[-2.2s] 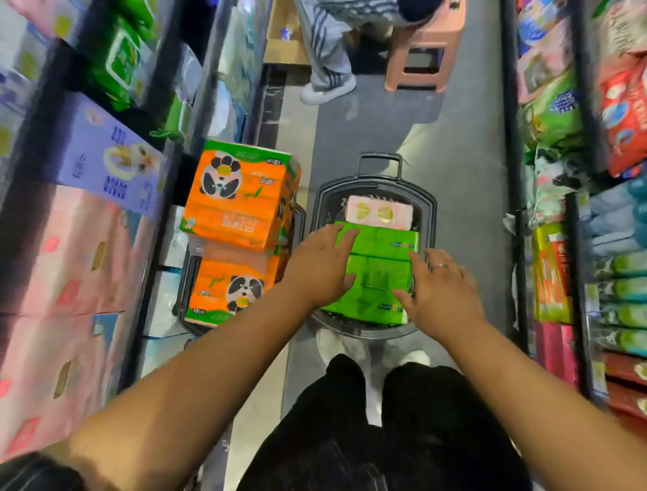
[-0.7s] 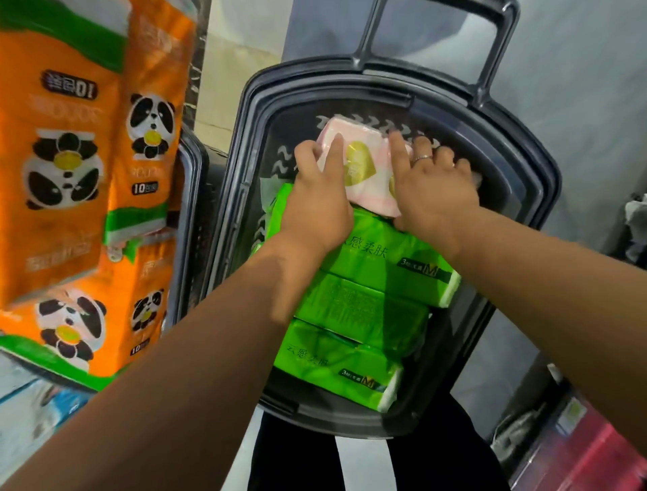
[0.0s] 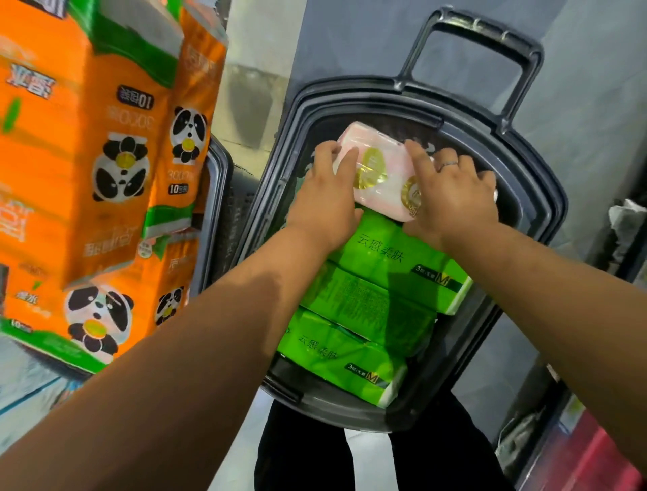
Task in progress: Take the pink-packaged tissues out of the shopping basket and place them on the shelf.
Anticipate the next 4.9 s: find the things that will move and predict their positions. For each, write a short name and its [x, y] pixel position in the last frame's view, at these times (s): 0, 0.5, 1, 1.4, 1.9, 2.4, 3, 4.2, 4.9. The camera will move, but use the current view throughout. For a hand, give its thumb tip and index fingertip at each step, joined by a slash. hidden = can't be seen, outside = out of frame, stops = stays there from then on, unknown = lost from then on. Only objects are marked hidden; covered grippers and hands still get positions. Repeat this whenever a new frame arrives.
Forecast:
pink tissue pack: [386, 172] [439, 174] hidden hidden hidden hidden hidden hidden hidden
left hand: [357, 208]/[351, 146] [385, 235]/[310, 94] unknown
right hand: [405, 222]/[415, 132] [470, 287]/[542, 110] unknown

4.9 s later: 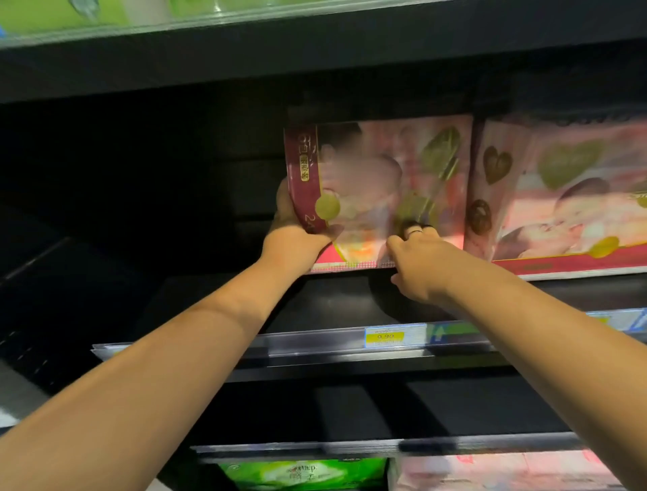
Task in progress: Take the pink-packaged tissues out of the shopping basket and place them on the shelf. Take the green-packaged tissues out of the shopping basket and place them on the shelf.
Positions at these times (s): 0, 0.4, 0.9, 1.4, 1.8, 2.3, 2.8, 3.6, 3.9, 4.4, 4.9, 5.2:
pink tissue pack: [376, 192] [385, 186] [387, 186] [392, 195] [392, 195] [392, 195] hidden hidden hidden hidden hidden hidden
left hand: [339, 225]/[295, 176] [341, 221]/[293, 173] [339, 245]/[311, 214] [418, 314]/[408, 246] outside/[470, 411] outside outside outside outside outside outside outside
right hand: [393, 270]/[392, 246] [389, 255]/[391, 227] [380, 257]/[398, 244] [470, 321]/[478, 276] outside/[550, 431] outside unknown

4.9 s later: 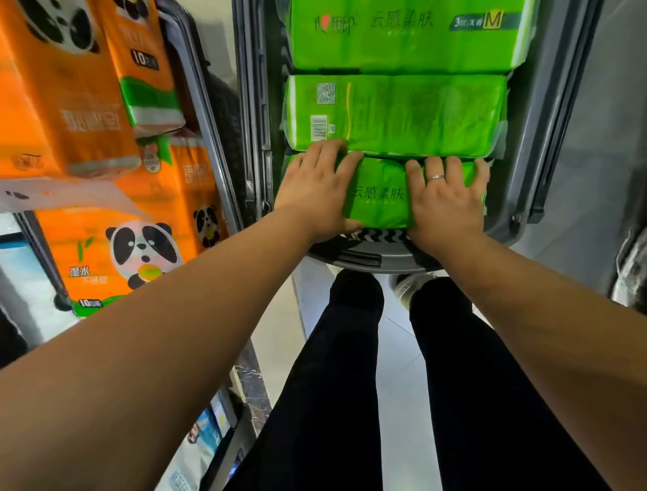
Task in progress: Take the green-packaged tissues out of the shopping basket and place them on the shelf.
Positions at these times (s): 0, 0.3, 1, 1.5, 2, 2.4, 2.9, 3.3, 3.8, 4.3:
green tissue pack: [382, 193] [381, 198] [412, 231] [386, 228] [393, 238] [379, 231] [342, 248] [245, 385] hidden hidden
left hand: [360, 220]/[355, 142] [341, 228]/[356, 147] [360, 266]/[379, 164] [310, 254]/[325, 161] [314, 280]/[315, 164] [305, 279]/[288, 155] [358, 311]/[377, 132] [273, 482]/[149, 185] unknown
right hand: [426, 223]/[423, 164] [426, 231]/[425, 170] [466, 279]/[479, 187] [445, 269]/[459, 181] [469, 286]/[481, 192] [460, 279]/[474, 183] [448, 323]/[458, 185] unknown

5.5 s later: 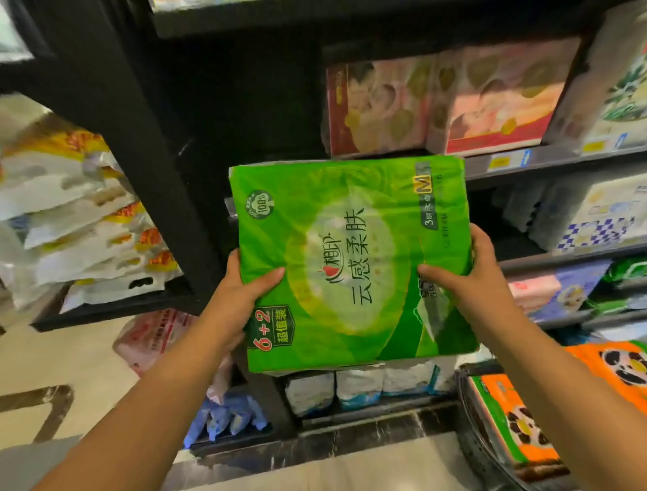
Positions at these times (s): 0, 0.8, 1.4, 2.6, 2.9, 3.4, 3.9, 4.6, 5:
pink tissue pack: [382, 106] [382, 106] [382, 106] [382, 106] [382, 106] [382, 106] [389, 74] [388, 82] [386, 85]
green tissue pack: [354, 261] [311, 125] [305, 113] [278, 113] [275, 115] [271, 114] stops
left hand: [282, 271]/[263, 246] [247, 135]/[231, 119] [235, 101]/[227, 95] [285, 155]/[246, 94] [293, 182]/[280, 117] [335, 175]/[342, 114] [333, 172]/[340, 116] [346, 162]/[342, 135] [346, 156]/[339, 132]
right hand: [420, 269]/[452, 223] [360, 123]/[390, 77] [347, 95]/[371, 73] [320, 118]/[343, 108] [328, 104]/[340, 115] [343, 68]/[344, 77] [346, 91]/[344, 62] [352, 87]/[351, 63] [353, 86]/[357, 62]

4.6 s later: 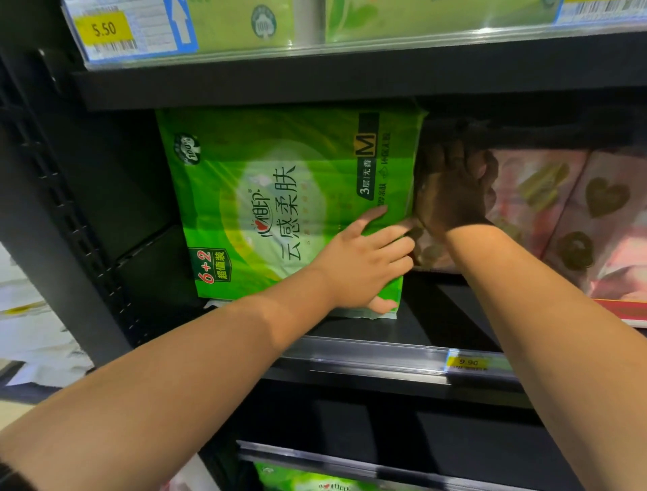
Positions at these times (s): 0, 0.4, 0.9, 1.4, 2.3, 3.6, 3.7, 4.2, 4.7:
pink tissue pack: [490, 211] [488, 211] [483, 211] [481, 209] [486, 210] [476, 210] stops
green tissue pack: [291, 208] [289, 203] [285, 201] [286, 200] [290, 193] [308, 186] [310, 185] [311, 178] [313, 175]
left hand: [391, 294]/[393, 253] [394, 285]/[390, 248] [397, 282]/[391, 248] [401, 283]/[390, 251] [390, 243]/[395, 228] [305, 272]/[309, 203] [307, 268]/[310, 203] [295, 255]/[294, 220] [288, 230]/[299, 213]
right hand: [425, 182]/[431, 148] [427, 182]/[441, 148] [418, 172]/[427, 132] [418, 165]/[425, 146] [453, 181]/[467, 142] [335, 267]/[331, 202] [334, 264]/[329, 204] [328, 257]/[330, 222] [342, 241]/[336, 229]

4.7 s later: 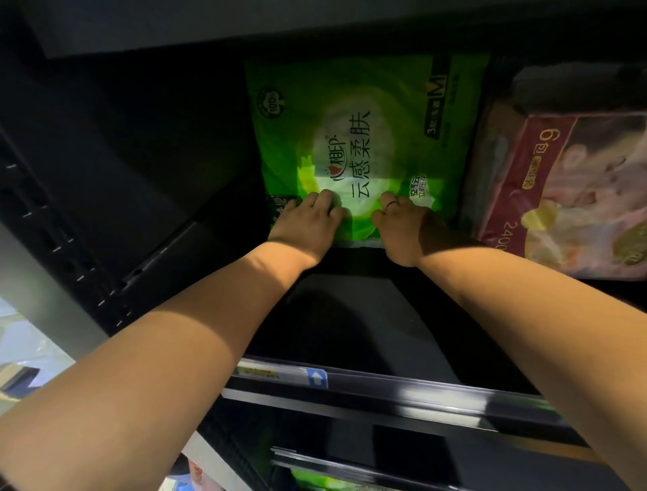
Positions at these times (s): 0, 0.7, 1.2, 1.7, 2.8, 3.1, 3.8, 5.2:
green tissue pack: [364, 152] [369, 153] [352, 176] [352, 176] hidden hidden hidden hidden
left hand: [329, 220]/[341, 199] [339, 270]/[347, 212] [439, 416]/[447, 311] outside unknown
right hand: [394, 233]/[384, 217] [388, 273]/[400, 223] [499, 419]/[556, 330] outside unknown

